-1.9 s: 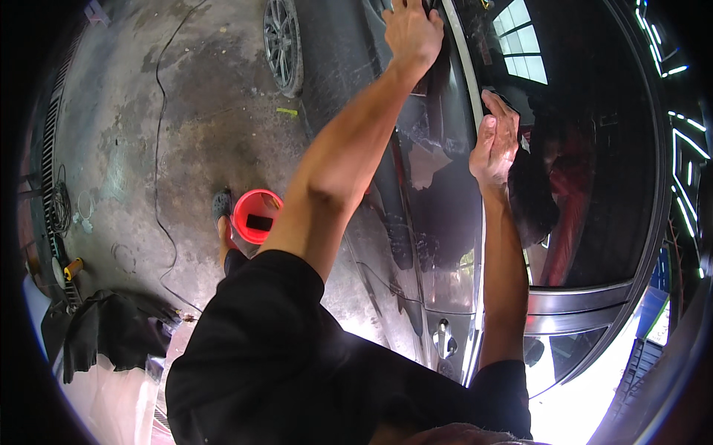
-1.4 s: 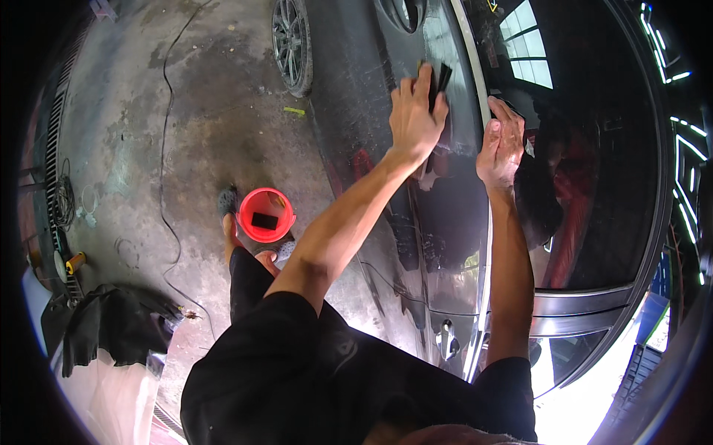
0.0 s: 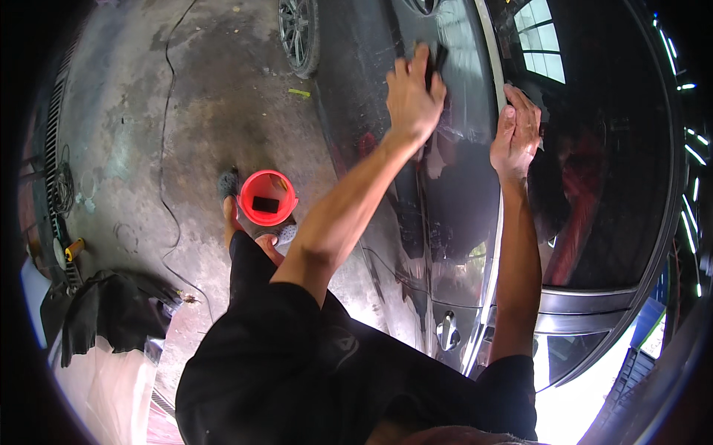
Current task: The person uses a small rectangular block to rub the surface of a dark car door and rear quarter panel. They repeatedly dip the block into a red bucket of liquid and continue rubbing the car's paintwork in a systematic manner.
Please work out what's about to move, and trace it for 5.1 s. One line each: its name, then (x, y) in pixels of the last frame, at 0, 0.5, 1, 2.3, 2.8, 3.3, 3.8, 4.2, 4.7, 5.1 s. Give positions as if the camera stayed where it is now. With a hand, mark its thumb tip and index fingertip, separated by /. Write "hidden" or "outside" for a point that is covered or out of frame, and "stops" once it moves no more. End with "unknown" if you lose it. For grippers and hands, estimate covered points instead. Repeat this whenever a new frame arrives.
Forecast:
long black sanding block: (430, 85) (412, 45) (420, 85) (412, 65) (406, 48) (413, 53) (410, 76) (407, 65) (408, 40) (422, 78)
left hand: (439, 79)/(422, 47) (422, 45)/(407, 16) (427, 72)/(406, 47) (421, 41)/(398, 18) (416, 24)/(394, 1) (422, 50)/(411, 21) (417, 78)/(407, 49) (416, 62)/(403, 35) (419, 43)/(402, 15) (434, 64)/(415, 36)

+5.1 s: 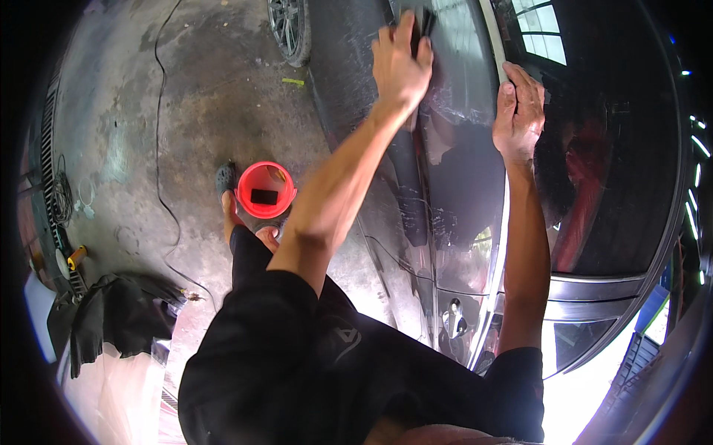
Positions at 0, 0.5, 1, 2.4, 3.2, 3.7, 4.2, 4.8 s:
long black sanding block: (419, 60) (431, 84) (431, 62) (469, 75) (470, 62) (461, 41) (465, 60) (466, 65)
left hand: (431, 44)/(410, 17) (441, 67)/(420, 37) (445, 43)/(422, 13) (476, 71)/(467, 36) (478, 58)/(471, 27) (475, 25)/outside (474, 60)/(466, 28) (473, 61)/(469, 27)

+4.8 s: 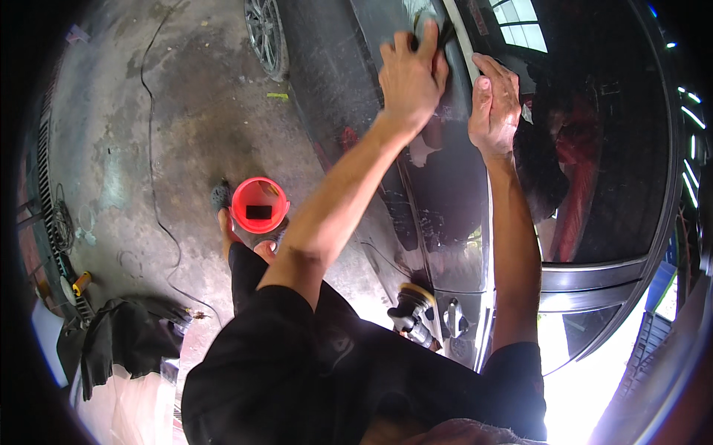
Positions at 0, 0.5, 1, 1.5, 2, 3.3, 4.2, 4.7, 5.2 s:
long black sanding block: (433, 61) (424, 18) (426, 49) outside (404, 34) (416, 86) (389, 70) (382, 62) (352, 13)
left hand: (440, 56)/(432, 22) (435, 10)/outside (433, 34)/(405, 6) outside (413, 20)/outside (421, 62)/(384, 38) (392, 46)/(359, 28) (390, 42)/(359, 27) outside

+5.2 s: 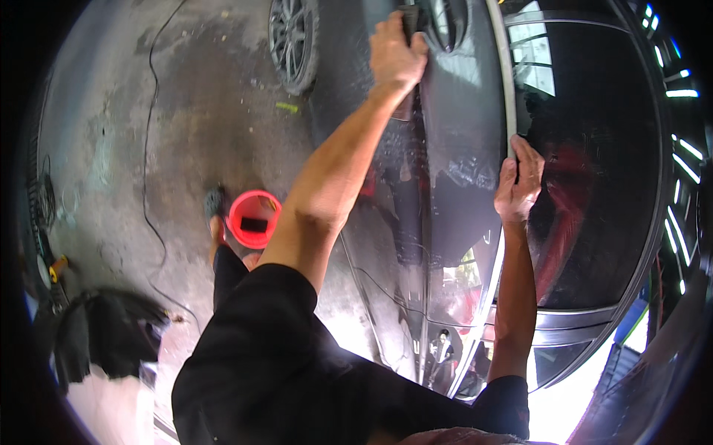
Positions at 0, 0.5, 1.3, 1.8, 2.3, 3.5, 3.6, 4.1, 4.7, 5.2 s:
long black sanding block: (409, 58) (260, 206) (209, 190) (261, 203) (233, 206) (69, 170) (74, 129) (143, 21) outside outside
left hand: (421, 39)/(397, 18) (264, 176)/(262, 183) (231, 158)/(244, 178) (299, 188)/(300, 197) (265, 210)/(269, 178) (80, 161)/(81, 148) (89, 118)/(91, 105) (166, 12)/(176, 8) outside outside
right hand: (511, 157)/(516, 139) (437, 159)/(446, 150) (249, 162)/(241, 175) (318, 198)/(303, 194) (294, 212)/(288, 208) (244, 235)/(249, 242) (236, 234)/(240, 243) (248, 147)/(251, 161) outside outside

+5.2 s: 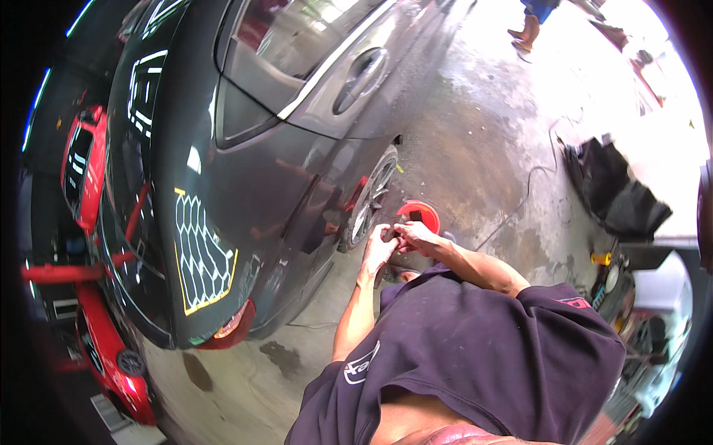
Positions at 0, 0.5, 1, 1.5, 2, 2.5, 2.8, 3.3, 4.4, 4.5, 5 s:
long black sanding block: (384, 247) (405, 248) (394, 244) (380, 259) (403, 255) (413, 248) (401, 247) (416, 240) (337, 141) (334, 147) (346, 135)
left hand: (399, 239)/(391, 228) (412, 234)/(409, 225) (399, 232)/(403, 234) (386, 253)/(388, 245) (397, 265)/(395, 247) (404, 227)/(406, 230) (403, 223)/(404, 223) (429, 229)/(424, 234) (252, 64)/(251, 50) (252, 66)/(257, 46) (230, 74)/(244, 40)
right hand: (394, 225)/(393, 233) (421, 225)/(419, 229) (412, 222)/(408, 226) (396, 239)/(391, 243) (399, 249)/(397, 252) (418, 234)/(416, 238) (409, 236)/(406, 235) (419, 237)/(419, 237) (344, 115)/(359, 111) (338, 120)/(354, 114) (348, 115)/(364, 110)

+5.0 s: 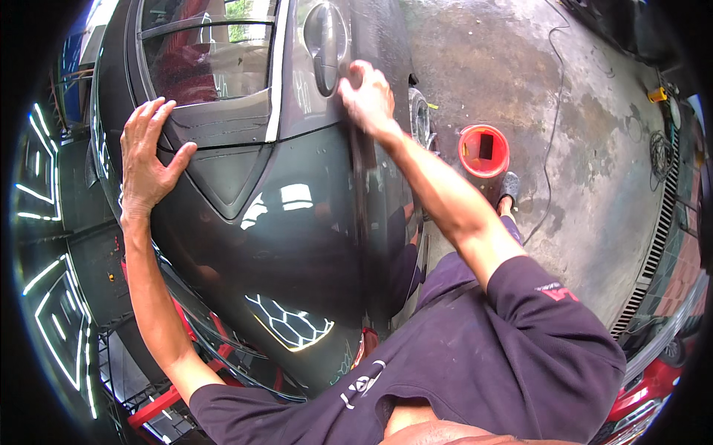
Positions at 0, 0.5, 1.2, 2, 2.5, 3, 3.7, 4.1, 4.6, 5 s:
long black sanding block: (358, 105) (357, 103) (357, 115) (358, 89) (363, 55) (364, 71) (359, 114) (361, 101) (355, 122) (356, 117)
left hand: (188, 139)/(172, 101) (190, 143)/(172, 104) (187, 139)/(171, 102) (185, 147)/(169, 110) (182, 150)/(168, 114) (181, 148)/(167, 113) stops
right hand: (344, 84)/(356, 69) (346, 79)/(355, 65) (345, 90)/(355, 74) (345, 72)/(356, 59) (343, 33)/(353, 22) (347, 52)/(355, 41) (345, 92)/(355, 77) (344, 79)/(357, 65) (344, 94)/(354, 78) (343, 96)/(352, 80)

